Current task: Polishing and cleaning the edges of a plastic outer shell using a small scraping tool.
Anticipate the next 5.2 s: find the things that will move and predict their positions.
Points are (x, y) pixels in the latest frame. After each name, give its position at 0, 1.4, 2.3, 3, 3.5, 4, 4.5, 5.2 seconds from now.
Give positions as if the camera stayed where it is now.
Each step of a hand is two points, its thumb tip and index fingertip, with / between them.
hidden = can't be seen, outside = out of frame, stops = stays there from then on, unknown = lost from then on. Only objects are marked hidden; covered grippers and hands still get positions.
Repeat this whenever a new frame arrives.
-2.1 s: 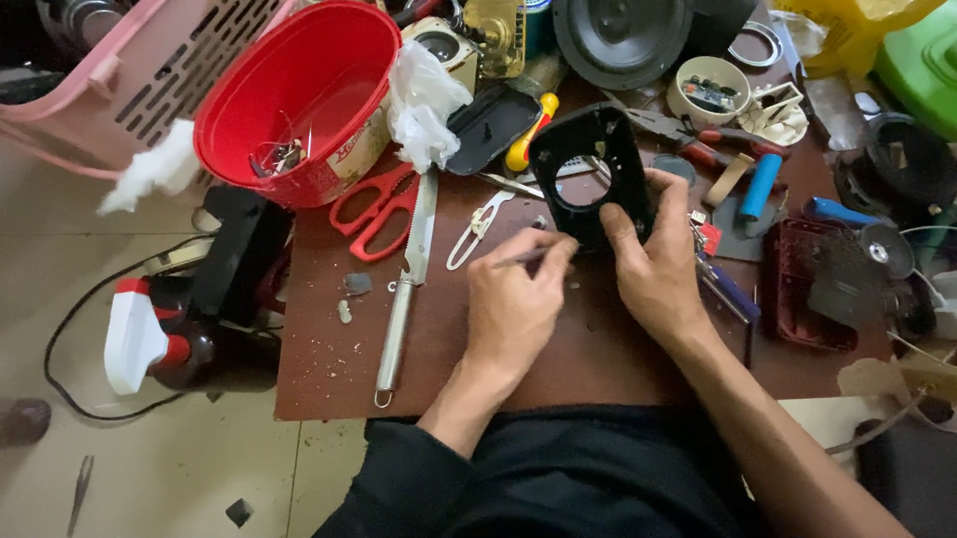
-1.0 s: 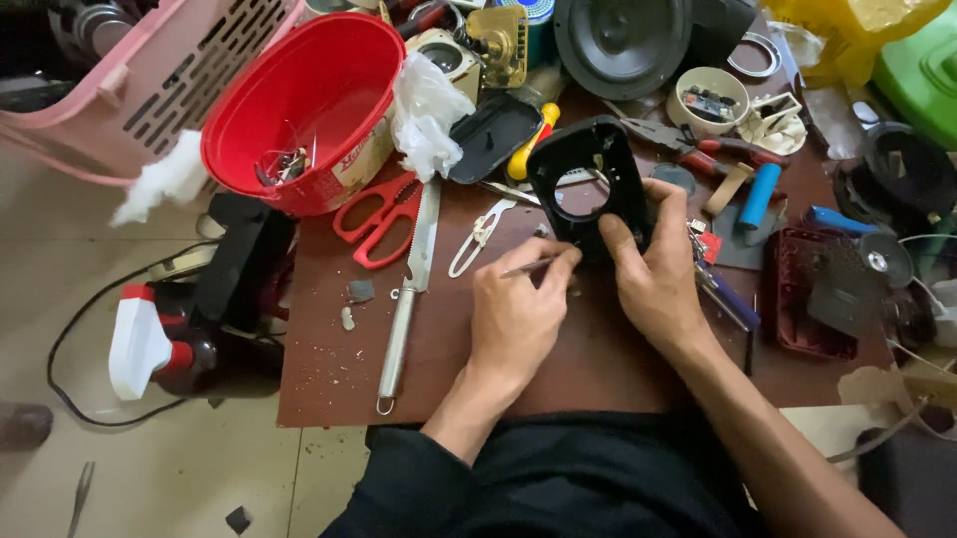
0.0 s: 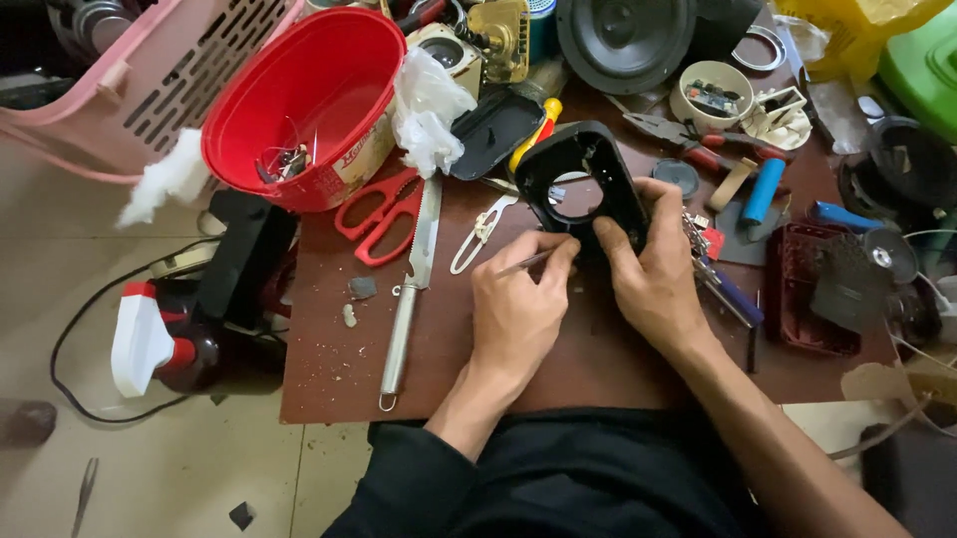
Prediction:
long flat metal tweezers: (529, 262) (534, 261) (527, 262) (533, 269) (534, 269) (536, 269) (511, 254) (505, 243)
left hand: (569, 241)/(575, 245) (572, 244)/(577, 252) (565, 239)/(572, 249) (575, 245)/(576, 252) (577, 244)/(577, 253) (574, 244)/(575, 253) (558, 234)/(562, 239) (550, 226)/(552, 231)
right hand: (604, 220)/(632, 184) (609, 215)/(637, 182) (606, 216)/(634, 181) (604, 217)/(632, 182) (604, 218)/(632, 183) (604, 218)/(632, 183) (596, 219)/(666, 151) (662, 193)/(642, 213)

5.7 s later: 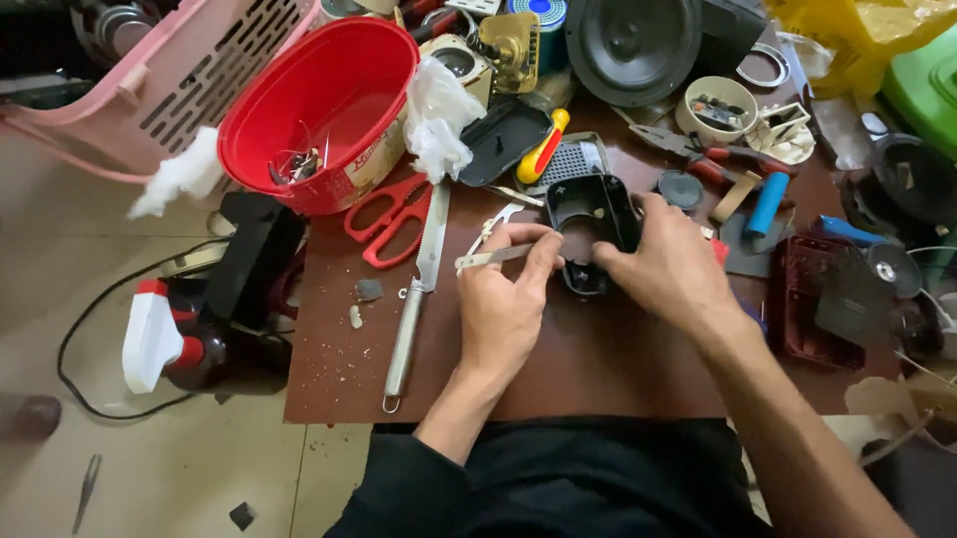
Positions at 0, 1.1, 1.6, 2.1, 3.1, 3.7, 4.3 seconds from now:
black plastic shell with round hole: (594, 230) (622, 204) stops
long flat metal tweezers: (508, 254) (537, 265) (539, 264) (536, 261) (531, 260) (535, 262) (543, 264)
left hand: (555, 237)/(556, 239) (583, 255)/(576, 259) (578, 253)/(574, 259) (576, 247)/(570, 258) (571, 246)/(566, 259) (576, 250)/(570, 261) (578, 253)/(573, 262)
right hand: (600, 250)/(635, 202) (621, 215)/(642, 207) stops

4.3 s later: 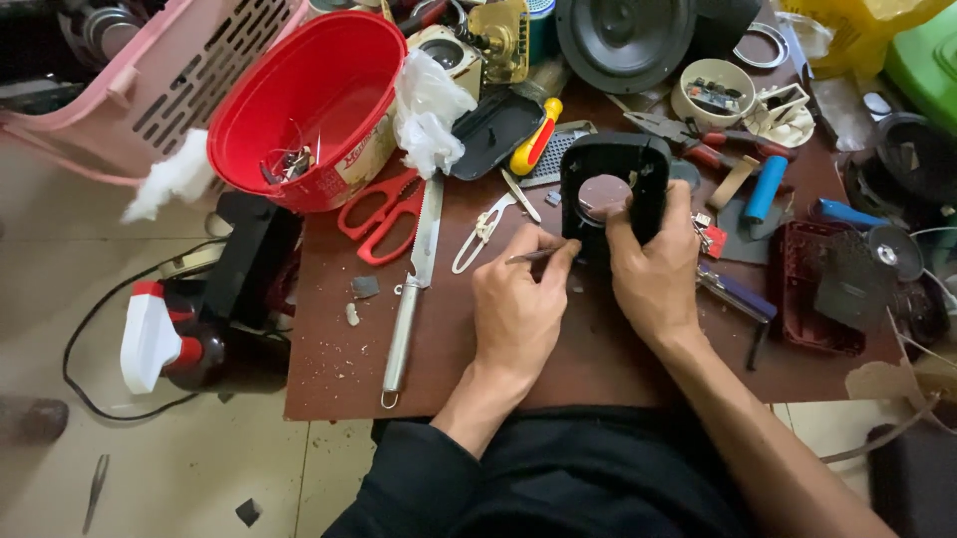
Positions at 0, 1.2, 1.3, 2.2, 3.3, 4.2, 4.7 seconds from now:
black plastic shell with round hole: (613, 196) (650, 183) (653, 182) (652, 182) (641, 183) stops
long flat metal tweezers: (537, 256) (529, 250) (542, 237) (598, 296) stops
small slim metal scraping tool: (520, 196) (520, 196) (520, 196) (542, 215) (537, 228) (537, 237) (561, 238)
left hand: (571, 244)/(566, 253) (556, 250)/(540, 240) (566, 266)/(546, 265) (522, 219)/(534, 199) (568, 227)/(560, 214) (559, 235)/(551, 230) (579, 234)/(571, 225)
right hand: (620, 206)/(638, 200) (642, 186)/(696, 151) (642, 186)/(719, 143) (643, 189)/(719, 143) (633, 194)/(660, 195) (625, 197)/(657, 195) (634, 191)/(659, 198)

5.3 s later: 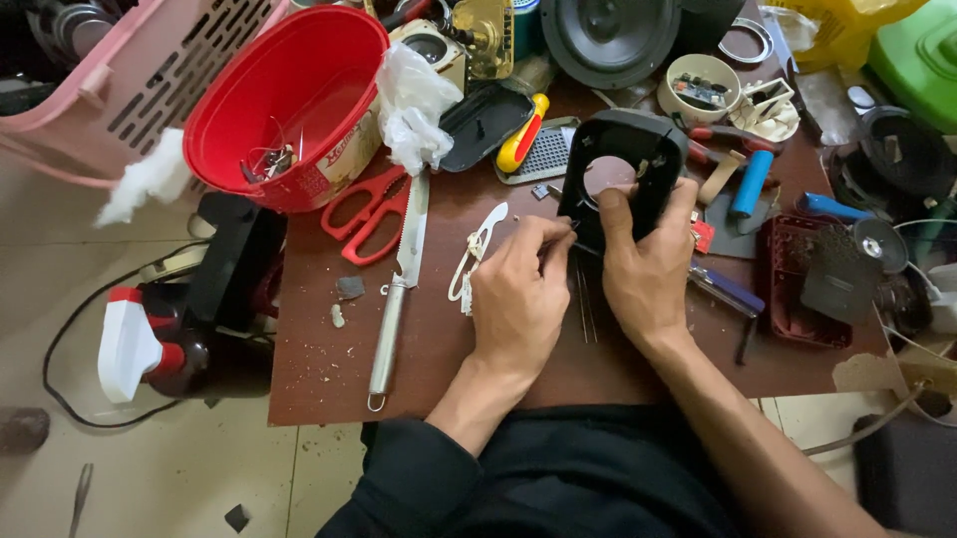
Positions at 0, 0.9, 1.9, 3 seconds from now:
small slim metal scraping tool: (556, 239) (553, 239) (543, 237) (531, 227)
left hand: (566, 231)/(566, 236) (567, 233)/(565, 232) (569, 228)/(552, 226) (554, 222)/(531, 216)
right hand: (611, 190)/(641, 193) (609, 190)/(643, 194) (623, 185)/(674, 154) (590, 210)/(587, 215)

